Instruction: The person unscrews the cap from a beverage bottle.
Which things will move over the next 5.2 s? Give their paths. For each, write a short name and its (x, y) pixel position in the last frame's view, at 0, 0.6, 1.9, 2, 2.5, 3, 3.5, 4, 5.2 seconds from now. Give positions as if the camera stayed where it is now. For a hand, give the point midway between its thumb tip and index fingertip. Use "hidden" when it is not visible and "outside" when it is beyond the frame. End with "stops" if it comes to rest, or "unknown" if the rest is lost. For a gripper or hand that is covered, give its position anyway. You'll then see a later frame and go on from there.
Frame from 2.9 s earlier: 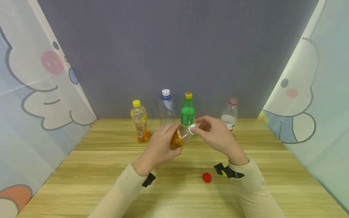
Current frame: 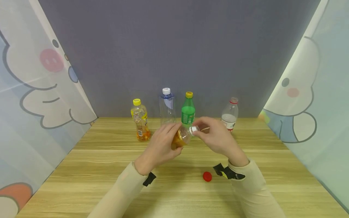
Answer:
white bottle cap: (194, 130) (194, 128) (195, 130) (195, 130) (194, 130) (195, 129) (199, 128) (211, 136) (220, 168)
left hand: (181, 137) (181, 137) (181, 138) (181, 137) (180, 137) (181, 138) (181, 138) (180, 137) (186, 129)
right hand: (192, 131) (191, 123) (193, 133) (192, 132) (194, 123) (193, 132) (197, 130) (210, 139) (218, 174)

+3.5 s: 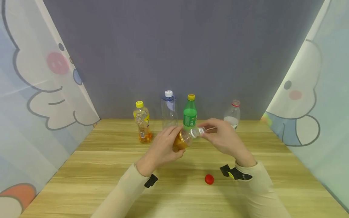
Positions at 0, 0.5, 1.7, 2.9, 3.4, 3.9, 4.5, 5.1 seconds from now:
amber tea bottle with red label: (181, 141) (180, 139) (186, 137) (205, 130) (211, 131) (212, 130) stops
white bottle cap: (201, 131) (213, 139) (222, 171) (224, 176) stops
left hand: (183, 140) (182, 139) (188, 131) (207, 124) (213, 127) (213, 126) (214, 123) (212, 130)
right hand: (199, 133) (212, 142) (220, 177) (221, 185) (222, 186) (222, 180) (220, 154) (220, 128)

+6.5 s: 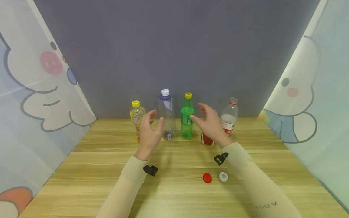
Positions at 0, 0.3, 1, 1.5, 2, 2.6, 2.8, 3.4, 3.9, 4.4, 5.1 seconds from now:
green soda bottle: (187, 117) (187, 117) (187, 117) (187, 116) (188, 118) (190, 119) (191, 120) (190, 123) (189, 123) (188, 124) (186, 126)
yellow soda bottle cap: (188, 96) (188, 96) (188, 95) (188, 95) (192, 97) (201, 96) (203, 97) (208, 98) (210, 98) (209, 99) (206, 102)
left hand: (158, 115) (157, 115) (157, 115) (159, 116) (159, 116) (161, 116) (163, 116) (168, 117) (178, 123) (185, 128) (184, 132)
right hand: (195, 110) (192, 107) (187, 104) (187, 106) (190, 108) (195, 108) (196, 110) (198, 113) (197, 114) (196, 115) (193, 117)

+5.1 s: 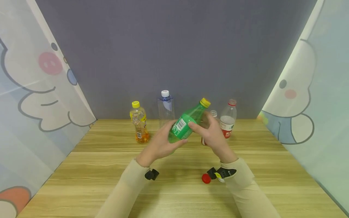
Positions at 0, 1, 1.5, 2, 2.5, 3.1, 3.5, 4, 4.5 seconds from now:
green soda bottle: (185, 126) (185, 131) (184, 132) stops
yellow soda bottle cap: (205, 102) (209, 118) (209, 122) stops
left hand: (183, 132) (180, 136) (179, 137) stops
right hand: (192, 117) (210, 117) (208, 120) (207, 121) (206, 122) (209, 115) (207, 120) (207, 123) (206, 121)

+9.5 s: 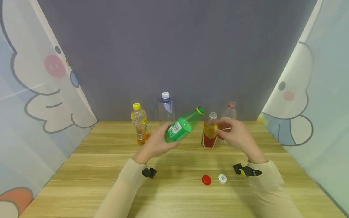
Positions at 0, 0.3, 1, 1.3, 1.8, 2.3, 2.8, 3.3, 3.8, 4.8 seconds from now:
green soda bottle: (181, 129) (182, 127) (188, 126) (189, 125) (190, 121) stops
yellow soda bottle cap: (216, 128) (222, 137) (225, 151) (224, 157) (223, 164) (223, 166) stops
left hand: (177, 135) (180, 133) (187, 132) (189, 130) (189, 125) (192, 124) (193, 124) (192, 124) (192, 125) (190, 129)
right hand: (218, 129) (223, 139) (225, 156) (225, 163) (224, 168) (224, 172) (226, 173) (225, 174) (225, 174) (225, 171)

